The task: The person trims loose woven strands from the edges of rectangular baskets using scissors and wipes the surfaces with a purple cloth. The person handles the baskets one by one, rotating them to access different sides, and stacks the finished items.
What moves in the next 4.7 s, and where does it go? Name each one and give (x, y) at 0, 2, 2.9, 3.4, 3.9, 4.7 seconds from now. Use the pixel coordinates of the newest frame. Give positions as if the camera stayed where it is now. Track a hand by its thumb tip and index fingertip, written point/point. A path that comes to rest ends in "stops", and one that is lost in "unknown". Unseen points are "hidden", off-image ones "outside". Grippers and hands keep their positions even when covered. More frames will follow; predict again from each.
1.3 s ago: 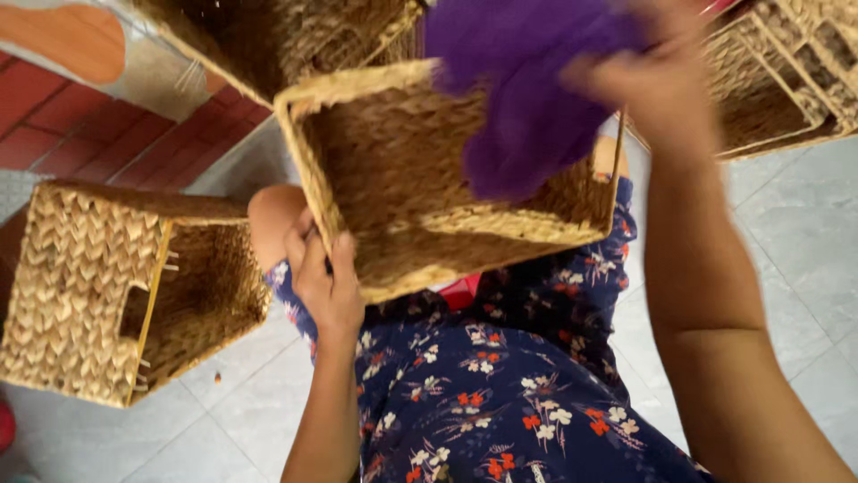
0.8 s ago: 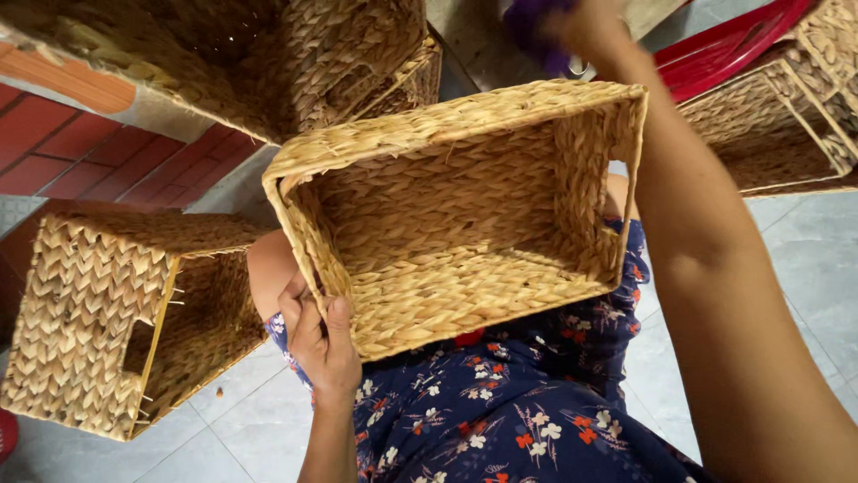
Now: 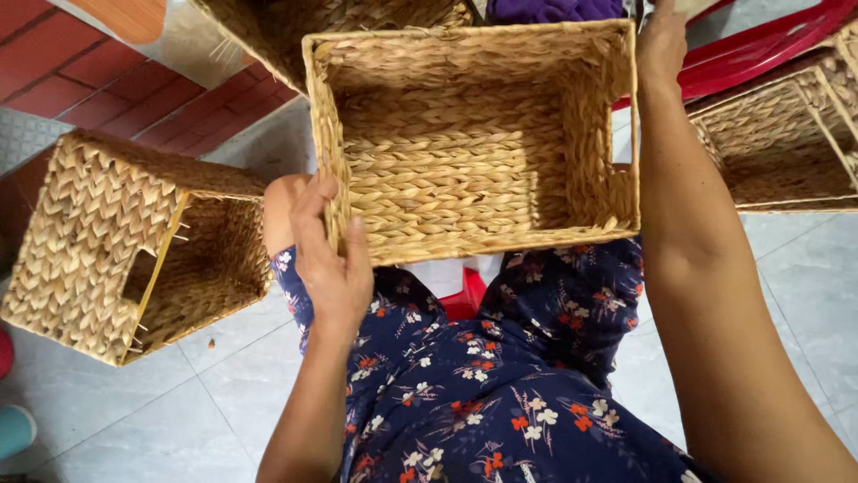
small woven basket: (472, 145) (495, 196) (467, 165) (473, 171) (469, 169) (465, 175)
black metal scissors: hidden (616, 288) (552, 247) (548, 237) (549, 241) (561, 242)
left hand: (349, 224)/(321, 179) (522, 125)/(528, 111) (522, 127)/(516, 112) (522, 136)/(515, 119) (527, 124)/(514, 116) (516, 95)/(519, 89)
right hand: (627, 23)/outside (629, 290)/(625, 250) (586, 231)/(553, 231) (565, 217)/(551, 225) (564, 223)/(546, 230) (561, 231)/(565, 197)

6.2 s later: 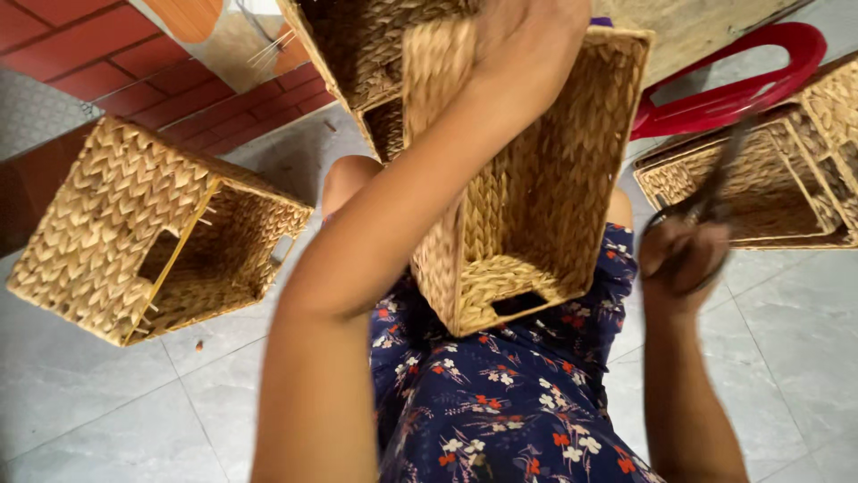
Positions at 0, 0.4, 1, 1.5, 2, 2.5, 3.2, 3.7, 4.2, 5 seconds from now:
small woven basket: hidden (416, 186) (353, 224) (419, 224) (458, 166) (527, 132) outside outside outside outside
black metal scissors: (704, 208) (639, 54) (613, 23) stops
right hand: (714, 224)/(684, 245) (633, 65)/(647, 29) outside (475, 217)/(483, 189) (521, 176)/(536, 147) (650, 141)/(646, 106) outside unknown

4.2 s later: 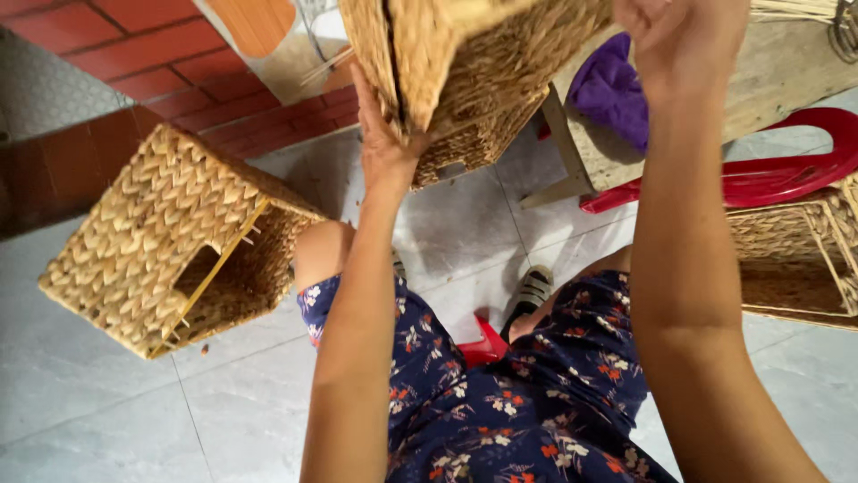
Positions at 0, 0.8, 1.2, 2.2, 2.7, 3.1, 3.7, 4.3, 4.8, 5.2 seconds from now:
small woven basket: (509, 60) (469, 38) (474, 22) (479, 55) (473, 51) (468, 45) (459, 52) (418, 36) stops
left hand: (438, 134)/(360, 67) (422, 149)/(367, 62) (433, 139)/(330, 28) (426, 164)/(355, 73) (406, 124)/(356, 73) (405, 109)/(354, 59) (377, 88)/(360, 61) (356, 92)/(299, 83) (421, 151)/(402, 111) (423, 155)/(420, 129)
right hand: outside (557, 84)/(554, 52) (570, 68)/(566, 21) (536, 99)/(533, 60) (524, 73)/(541, 42) (539, 58)/(555, 16) (535, 60)/(548, 41) (574, 147)/(577, 128) (800, 301)/(785, 296) (806, 312)/(796, 303)

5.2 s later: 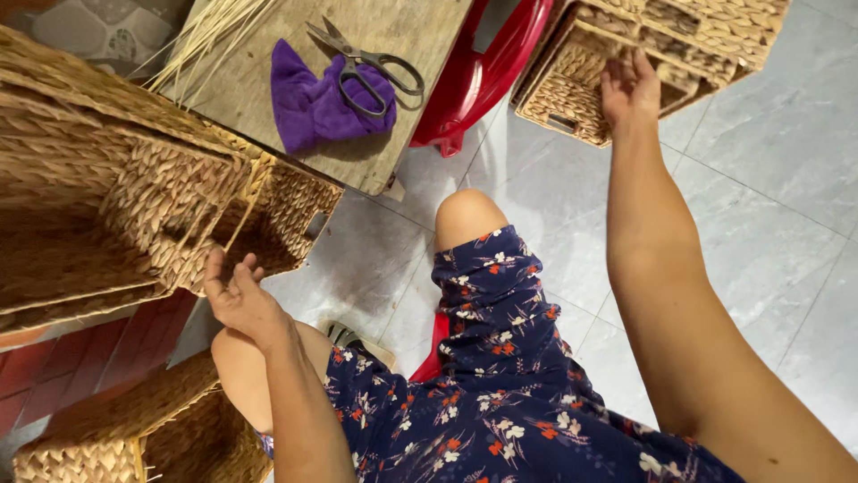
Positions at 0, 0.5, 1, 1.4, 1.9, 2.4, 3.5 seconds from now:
large woven basket: (670, 34) (630, 68) (636, 85) (637, 100) (657, 141) (655, 101) (566, 217)
nested pair of woven baskets: (610, 87) (622, 144) (653, 165) (662, 199) (678, 284) (655, 264) (655, 264)
left hand: (241, 267)/(218, 254) (258, 252)/(244, 235) (583, 184)/(610, 152) (577, 183)/(606, 158) (581, 198)/(600, 171) (574, 212)/(590, 171) (294, 346)/(284, 293)
right hand: (644, 48)/(632, 49) (663, 119)/(636, 126) (677, 158)/(649, 169) (717, 204)/(700, 216) (767, 295)/(752, 303) (665, 129)/(639, 134) (705, 203)/(689, 172)

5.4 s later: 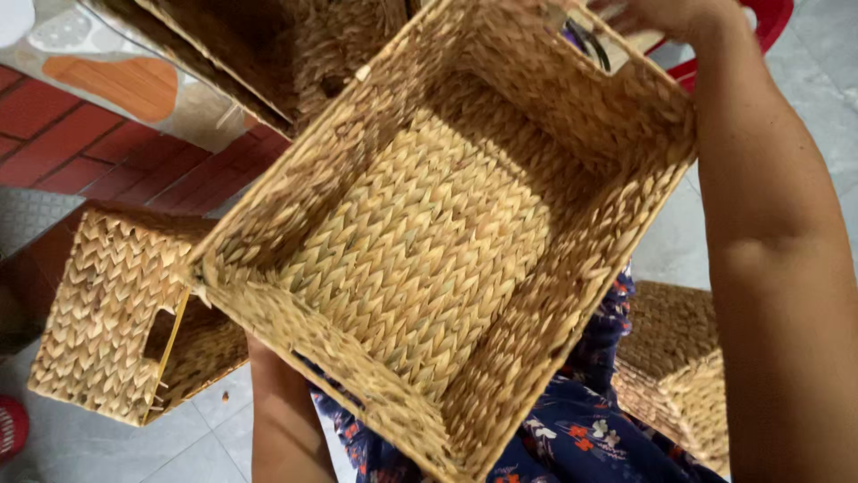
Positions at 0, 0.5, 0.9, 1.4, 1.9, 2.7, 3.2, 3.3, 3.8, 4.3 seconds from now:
purple cloth: (576, 38) (576, 38) (576, 38) (576, 38) (576, 38) outside (576, 251) (562, 264) (558, 344) hidden
black metal scissors: (594, 82) (594, 82) (594, 82) outside outside (592, 12) hidden hidden hidden hidden
large woven basket: hidden hidden hidden hidden hidden hidden (420, 209) (423, 208) (512, 218) (550, 210)
right hand: (605, 4)/(592, 3) (580, 5)/outside (558, 9)/outside outside outside outside (639, 209)/(604, 191) (633, 202)/(588, 201) (663, 138)/(624, 109) (666, 149)/(635, 127)

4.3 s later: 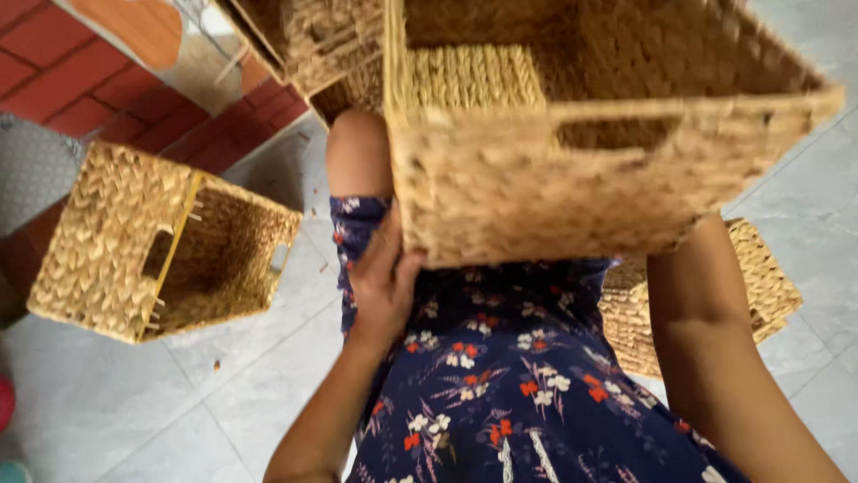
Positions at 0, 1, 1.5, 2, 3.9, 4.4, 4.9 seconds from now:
purple cloth: hidden hidden (602, 93) (668, 85) (517, 126) (443, 164) (561, 161)
large woven basket: (576, 121) (520, 147) (493, 168) (497, 154) hidden hidden (508, 167)
left hand: (418, 246)/(394, 203) (389, 215)/(380, 193) (372, 181)/(360, 164) (380, 96)/(387, 118) unknown
right hand: (686, 78)/(656, 64) (616, 115)/(611, 118) (597, 114)/(594, 115) (751, 99)/(726, 74) (557, 154)/(551, 124) (439, 260)/(422, 224) (576, 199)/(582, 172)

